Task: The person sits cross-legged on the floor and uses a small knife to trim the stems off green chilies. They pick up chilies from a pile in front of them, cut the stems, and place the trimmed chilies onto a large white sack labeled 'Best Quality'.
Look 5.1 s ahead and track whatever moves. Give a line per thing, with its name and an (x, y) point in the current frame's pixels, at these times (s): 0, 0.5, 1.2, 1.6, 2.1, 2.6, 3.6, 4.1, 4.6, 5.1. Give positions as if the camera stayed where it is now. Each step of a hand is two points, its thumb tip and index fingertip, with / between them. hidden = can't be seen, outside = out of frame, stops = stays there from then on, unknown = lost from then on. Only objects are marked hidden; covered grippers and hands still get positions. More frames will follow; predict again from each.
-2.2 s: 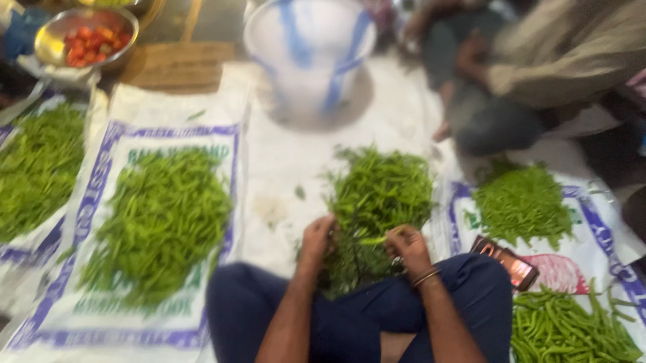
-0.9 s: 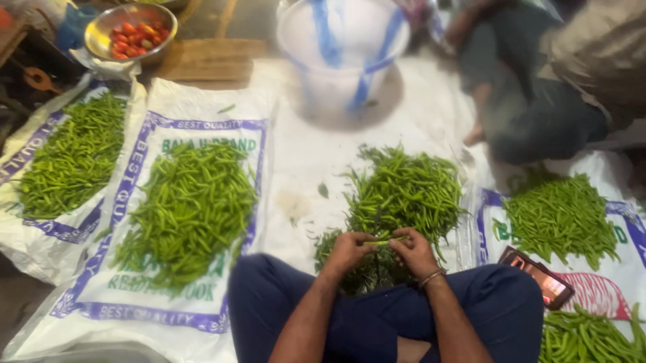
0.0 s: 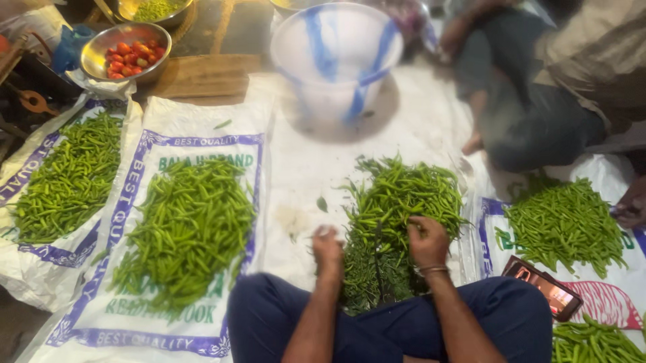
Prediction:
green chili: hidden (438, 207) (379, 250) (380, 252) (385, 251) (391, 253) (385, 250) hidden hidden hidden
left hand: (334, 228)/(324, 226) (343, 230)/(346, 231) (372, 247)/(371, 242) (368, 251)/(369, 250) (366, 256)/(365, 248) (360, 244)/(358, 244) (374, 253)/(375, 247) (358, 241)/(358, 240) (360, 242)/(351, 234) (358, 244)/(355, 242)
right hand: (412, 225)/(411, 219) (431, 213)/(429, 205) (389, 259)/(386, 250) (388, 254)/(389, 249) (398, 255)/(398, 252) (397, 253)/(397, 248) (393, 256)/(391, 246) (397, 243)/(399, 240) (419, 221)/(409, 214) (440, 232)/(442, 232)

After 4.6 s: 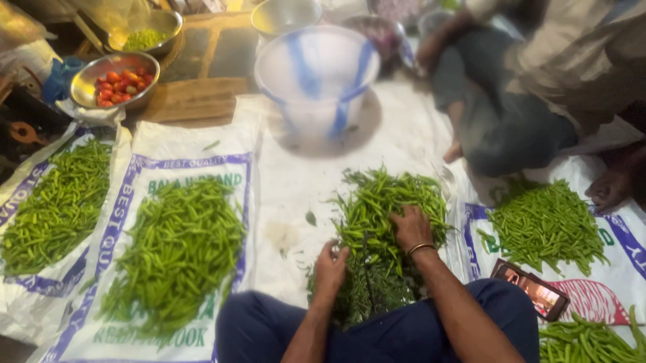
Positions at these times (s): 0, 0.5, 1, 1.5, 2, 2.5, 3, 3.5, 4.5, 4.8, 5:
green chili: hidden (413, 238) (372, 256) (371, 258) (359, 256) hidden hidden hidden hidden hidden hidden
green chili: hidden hidden hidden hidden hidden hidden hidden hidden (405, 248) (399, 244) (372, 252)
left hand: (345, 248)/(337, 240) (343, 250)/(341, 248) (352, 257)/(351, 257) (364, 268)/(361, 258) (362, 260)/(361, 256) (314, 243)/(317, 243) (317, 238)/(321, 238) (302, 240)/(305, 240) (316, 241)/(318, 242) (323, 241)/(326, 241) (340, 249)/(341, 250)
right hand: (401, 224)/(391, 218) (420, 233)/(423, 233) (387, 253)/(385, 256) (384, 254)/(381, 259) (376, 256)/(376, 255) (384, 263)/(378, 255) (377, 286)/(375, 277) (383, 285)/(382, 277) (414, 246)/(416, 250) (401, 248)/(397, 244) (374, 254)/(372, 253)

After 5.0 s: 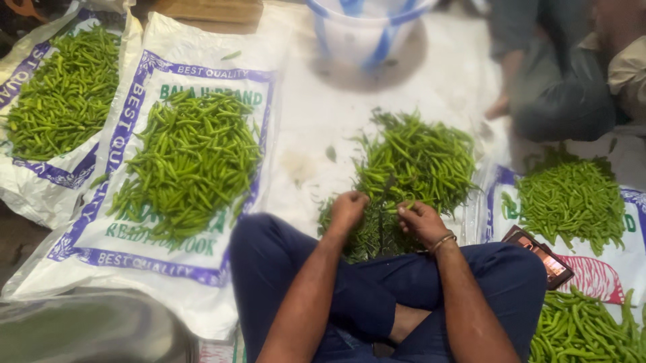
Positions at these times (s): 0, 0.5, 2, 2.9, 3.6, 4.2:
left hand: (365, 198)/(365, 199) (375, 208)/(372, 207) (350, 190)/(351, 191) (387, 227)/(387, 222) (376, 202)/(374, 198) (389, 219)/(389, 206)
right hand: (400, 208)/(397, 207) (396, 212)/(396, 210) (400, 209)/(409, 195) (399, 216)/(401, 214) (402, 211)/(403, 209) (403, 217)/(403, 205)

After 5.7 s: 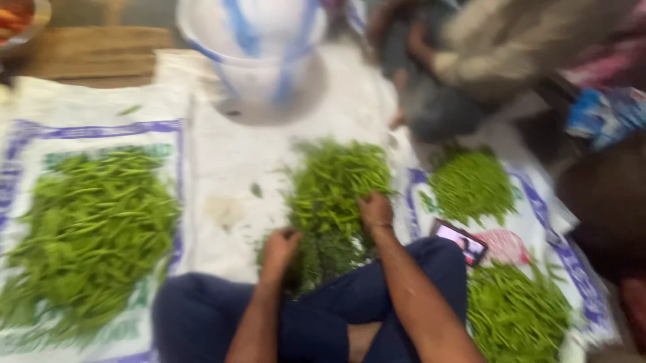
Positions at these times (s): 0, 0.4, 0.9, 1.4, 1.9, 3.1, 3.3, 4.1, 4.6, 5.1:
green chili: hidden hidden (331, 225) (358, 212) hidden hidden hidden hidden hidden hidden
green chili: hidden hidden hidden hidden hidden hidden hidden hidden (365, 202) (330, 222)
left hand: (299, 234)/(294, 230) (301, 234)/(299, 229) (314, 231)/(313, 223) (314, 231)/(316, 231) (292, 238)/(293, 232) (304, 228)/(301, 231) (311, 239)/(307, 230) (229, 219)/(230, 215) (272, 211)/(277, 214) (287, 217)/(288, 218)
right hand: (358, 201)/(368, 200) (375, 190)/(380, 193) (330, 226)/(330, 223) (355, 213)/(354, 210) (359, 188)/(365, 181) (338, 216)/(339, 219) (341, 216)/(339, 217) (373, 197)/(376, 193) (374, 200)/(378, 194) (346, 218)/(347, 216)

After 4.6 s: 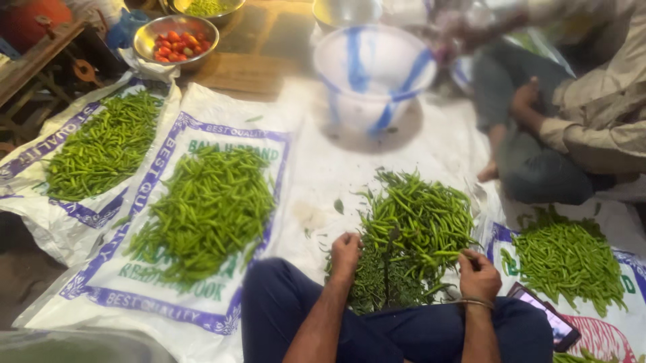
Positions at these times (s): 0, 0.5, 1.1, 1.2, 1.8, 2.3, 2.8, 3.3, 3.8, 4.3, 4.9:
green chili: (449, 254) (410, 262) (408, 266) (413, 258) (389, 262) hidden hidden hidden hidden hidden hidden
green chili: hidden hidden hidden hidden hidden hidden hidden (412, 246) (392, 260) (386, 258) (391, 258)
left hand: (357, 233)/(360, 237) (369, 244)/(369, 245) (376, 259)/(373, 261) (371, 262)/(369, 262) (387, 264)/(385, 263) (344, 228)/(348, 229) (355, 234)/(358, 238) (358, 234)/(362, 240) (391, 261)/(390, 257) (378, 253)/(380, 253) (373, 241)/(382, 240)
right hand: (460, 255)/(466, 251) (427, 263)/(428, 261) (425, 263)/(429, 264) (431, 260)/(432, 260) (404, 265)/(403, 263) (425, 250)/(429, 246) (430, 253)/(439, 248) (421, 241)/(424, 244) (402, 261)/(400, 265) (394, 259)/(393, 261) (398, 267)/(398, 260)

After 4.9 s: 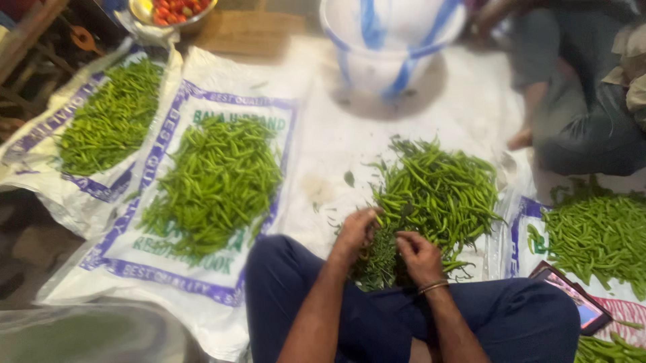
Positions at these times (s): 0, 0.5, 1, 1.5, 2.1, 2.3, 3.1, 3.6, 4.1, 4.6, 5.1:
left hand: (372, 214)/(381, 213) (392, 235)/(394, 233) (374, 232)/(378, 229) (370, 240)/(369, 228) (386, 244)/(384, 241) (390, 251)/(386, 240) (381, 242)/(381, 236) (373, 230)/(374, 230) (342, 203)/(331, 201) (368, 220)/(364, 219) (361, 234)/(358, 235)
right hand: (398, 240)/(398, 233) (396, 243)/(402, 230) (424, 241)/(422, 240) (418, 202)/(431, 194) (395, 250)/(399, 242) (398, 241)/(396, 236) (406, 236)/(403, 231) (395, 235)/(400, 234) (414, 214)/(423, 214) (411, 240)/(412, 241) (412, 240)/(413, 243)

